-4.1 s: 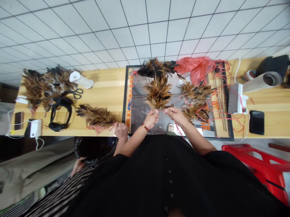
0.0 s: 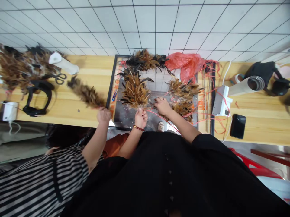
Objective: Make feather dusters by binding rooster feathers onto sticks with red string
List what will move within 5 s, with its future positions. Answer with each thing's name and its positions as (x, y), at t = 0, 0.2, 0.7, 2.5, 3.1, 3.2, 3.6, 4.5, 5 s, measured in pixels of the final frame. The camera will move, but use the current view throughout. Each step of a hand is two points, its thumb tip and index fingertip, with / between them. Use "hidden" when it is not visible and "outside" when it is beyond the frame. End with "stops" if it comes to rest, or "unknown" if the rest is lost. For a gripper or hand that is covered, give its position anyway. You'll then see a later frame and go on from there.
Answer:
brown and black feather duster: (135, 90) (135, 91) (153, 90) (146, 78) (133, 82) (132, 86) (138, 93) (139, 96) (141, 96)
red binding string: (161, 116) (163, 117) (180, 128) (161, 107) (160, 116) (158, 120) (154, 115) (155, 116) (157, 118)
left hand: (141, 106)/(143, 111) (142, 107)/(144, 111) (150, 103)/(155, 111) (134, 102)/(134, 106) (137, 103)/(137, 108) (137, 105)/(139, 110) (142, 110)/(143, 116) (144, 113)/(144, 119) (144, 113)/(145, 118)
right hand: (157, 107)/(154, 106) (159, 104)/(158, 104) (156, 109)/(153, 110) (169, 107)/(171, 111) (175, 123)/(177, 125) (173, 129)/(176, 132) (161, 106)/(164, 107) (164, 104)/(164, 104) (168, 116)/(168, 116)

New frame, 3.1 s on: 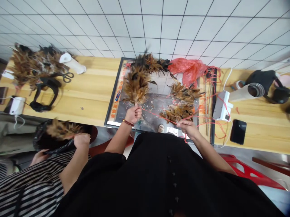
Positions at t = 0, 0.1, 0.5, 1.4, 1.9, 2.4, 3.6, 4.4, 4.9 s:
brown and black feather duster: (137, 83) (136, 87) (141, 94) (142, 97) (144, 97) (154, 95) (155, 87) (172, 100) (164, 120)
red binding string: (161, 117) (159, 121) (156, 116) (156, 117) (158, 119) (176, 127) (171, 124) (178, 126) (172, 119)
left hand: (139, 103)/(140, 108) (140, 105)/(141, 110) (144, 111)/(145, 116) (145, 114)/(146, 119) (145, 113)/(147, 118) (151, 109)/(155, 118) (159, 112)/(155, 115) (155, 114)/(151, 112) (142, 110)/(143, 108)
right hand: (176, 124)/(177, 127) (173, 130)/(176, 133) (162, 108)/(166, 109) (165, 106)/(165, 106) (169, 118)/(169, 118) (157, 112)/(157, 112) (158, 104)/(159, 108) (155, 109)/(154, 112) (152, 107)/(155, 106)

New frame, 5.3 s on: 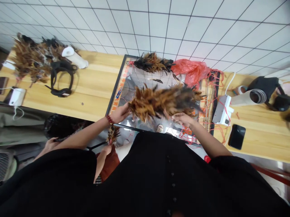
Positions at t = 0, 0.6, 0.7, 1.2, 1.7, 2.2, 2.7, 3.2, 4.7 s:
brown and black feather duster: (161, 102) (141, 88) (143, 88) (150, 92) (160, 92) (152, 88) (160, 86) (167, 97) (179, 100)
red binding string: (169, 122) (165, 123) (166, 118) (165, 114) (176, 126) (160, 115) (181, 132) stops
left hand: (133, 112)/(134, 108) (145, 106)/(146, 111) (146, 107)/(147, 112) (149, 110)/(152, 113) (158, 112)/(158, 118) (155, 111)/(153, 115) (161, 113)/(156, 115) (159, 117)/(156, 117) (156, 122)/(155, 122)

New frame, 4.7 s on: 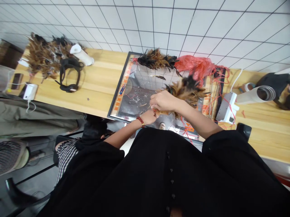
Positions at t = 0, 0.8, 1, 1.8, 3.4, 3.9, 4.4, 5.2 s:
brown and black feather duster: (181, 95) (158, 84) (159, 85) (158, 86) (171, 79) (164, 85) (158, 86) (149, 87)
red binding string: (184, 125) (172, 123) (172, 124) (160, 107) (161, 117) (165, 110) (158, 110) (157, 117)
left hand: (157, 117)/(156, 117) (158, 110)/(155, 109) (161, 108)/(157, 110) (151, 107)/(148, 109) (154, 107)/(155, 110) (156, 103)/(157, 109) unknown
right hand: (154, 106)/(154, 107) (158, 110)/(160, 111) (158, 105)/(160, 110) (162, 108)/(162, 109) (157, 115)/(157, 113) (168, 105)/(170, 110) (160, 111)/(161, 116) (164, 124)/(165, 128)

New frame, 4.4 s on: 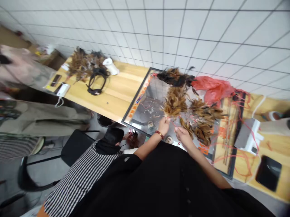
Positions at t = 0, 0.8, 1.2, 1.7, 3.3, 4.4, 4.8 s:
brown and black feather duster: (176, 102) (167, 101) (167, 101) (169, 104) (178, 105) (177, 131) (178, 89)
red binding string: (174, 125) (170, 131) (179, 138) (177, 136) (194, 144) (197, 145) (174, 134)
right hand: (175, 126)/(176, 131) (177, 140)/(178, 144) (192, 126)/(190, 127) (185, 117)/(183, 117) (177, 123)/(176, 126) (184, 124)/(186, 125) (183, 132)/(183, 132)

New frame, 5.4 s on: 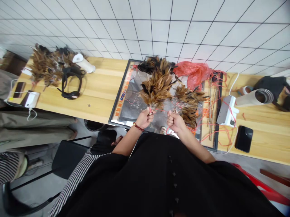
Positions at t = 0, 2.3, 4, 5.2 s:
brown and black feather duster: (158, 86) (155, 92) (165, 108) (153, 114)
red binding string: (163, 112) (169, 126) (179, 123) (187, 134)
left hand: (152, 106)/(151, 112) (157, 108)/(154, 113) (143, 122)/(139, 123) (125, 110)/(128, 111)
right hand: (169, 109)/(170, 115) (158, 114)/(159, 114) (186, 129)/(188, 128) (183, 118)/(184, 122)

